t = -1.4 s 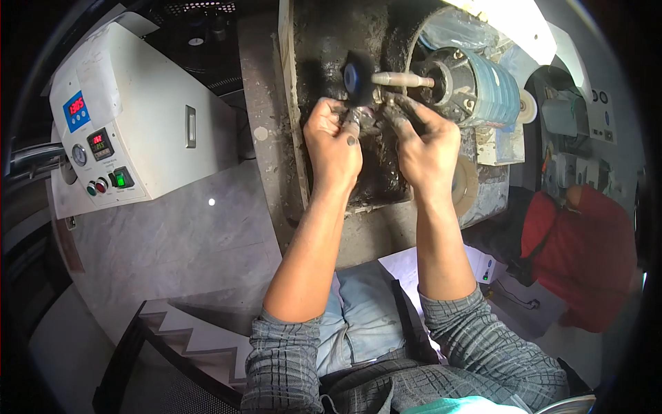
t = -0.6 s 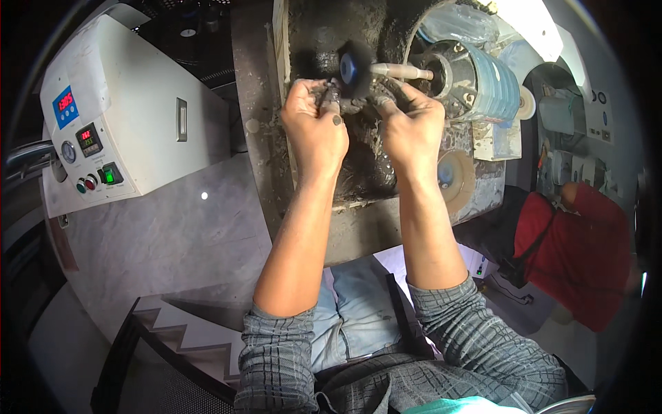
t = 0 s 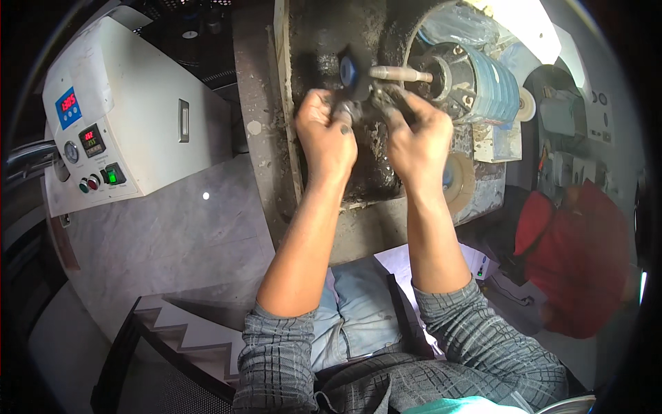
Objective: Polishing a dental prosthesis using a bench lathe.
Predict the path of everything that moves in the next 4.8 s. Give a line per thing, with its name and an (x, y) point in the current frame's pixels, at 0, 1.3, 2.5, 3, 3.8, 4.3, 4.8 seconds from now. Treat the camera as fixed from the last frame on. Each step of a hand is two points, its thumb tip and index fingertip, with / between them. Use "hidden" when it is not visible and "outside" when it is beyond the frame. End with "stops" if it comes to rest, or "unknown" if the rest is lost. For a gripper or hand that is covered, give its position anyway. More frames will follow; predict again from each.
right hand: (391, 109)/(390, 91) (394, 111)/(393, 93) (397, 111)/(394, 88) (389, 97)/(383, 79) (396, 107)/(391, 88) (385, 103)/(381, 83) (395, 114)/(395, 92)

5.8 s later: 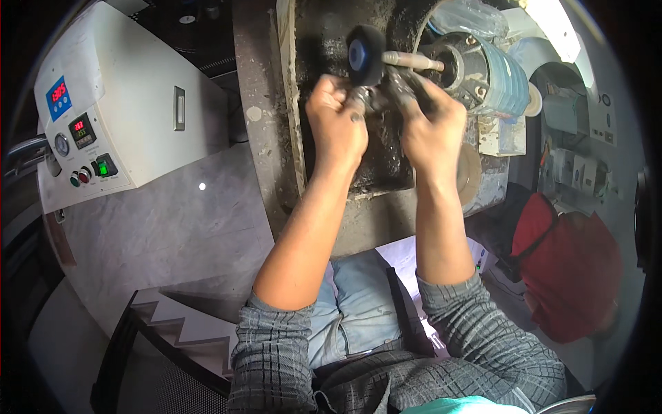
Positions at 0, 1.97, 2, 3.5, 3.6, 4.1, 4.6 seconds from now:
left hand: (359, 97)/(357, 81) (359, 99)/(356, 85) (361, 101)/(359, 87) (369, 102)/(371, 91) (363, 98)/(364, 87) (364, 101)/(363, 88) (359, 100)/(357, 85)
right hand: (404, 91)/(399, 73) (407, 101)/(403, 81) (409, 101)/(405, 81) (416, 105)/(417, 84) (408, 97)/(407, 77) (408, 103)/(407, 83) (404, 102)/(404, 82)

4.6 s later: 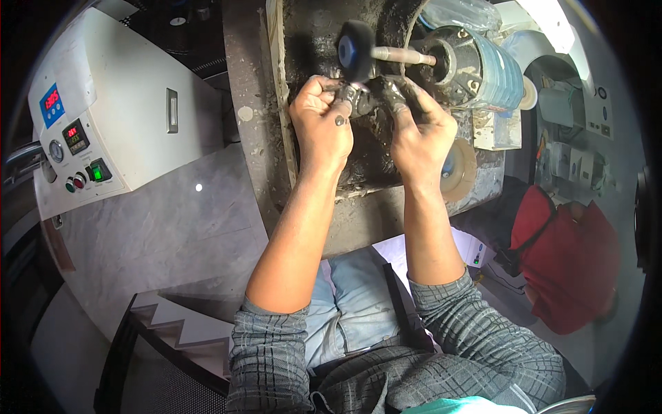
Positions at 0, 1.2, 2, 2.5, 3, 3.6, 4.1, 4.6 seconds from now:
left hand: (350, 97)/(347, 81) (340, 88)/(334, 75) (340, 88)/(337, 72) (340, 87)/(340, 76) (342, 88)/(341, 77) (341, 92)/(340, 78) (341, 89)/(339, 75) (346, 94)/(345, 82)
right hand: (395, 97)/(395, 77) (385, 83)/(382, 64) (386, 85)/(381, 67) (388, 83)/(385, 64) (390, 85)/(386, 66) (388, 83)/(383, 66) (387, 83)/(383, 68) (395, 94)/(392, 78)

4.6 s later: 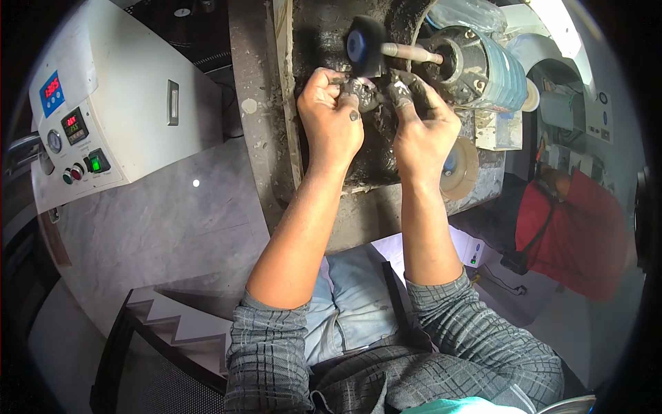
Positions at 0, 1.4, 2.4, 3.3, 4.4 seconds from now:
right hand: (402, 90)/(400, 74) (412, 100)/(413, 78) (400, 85)/(397, 67) (401, 89)/(397, 71) (396, 84)/(393, 66)

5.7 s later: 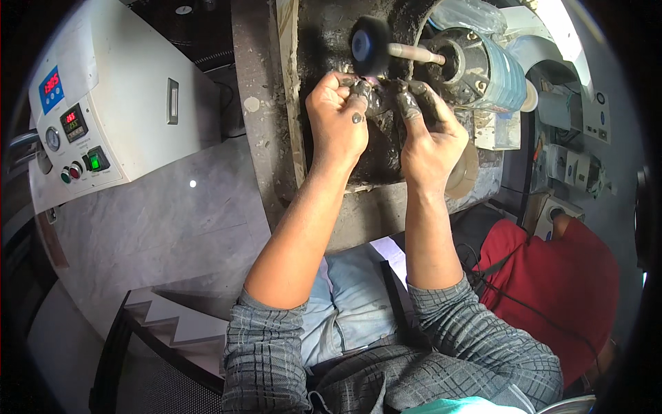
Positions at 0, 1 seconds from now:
pink dental prosthesis: (374, 84) (357, 114)
left hand: (362, 91)/(363, 79) (350, 123)/(347, 101)
right hand: (407, 98)/(409, 79) (379, 131)/(383, 105)

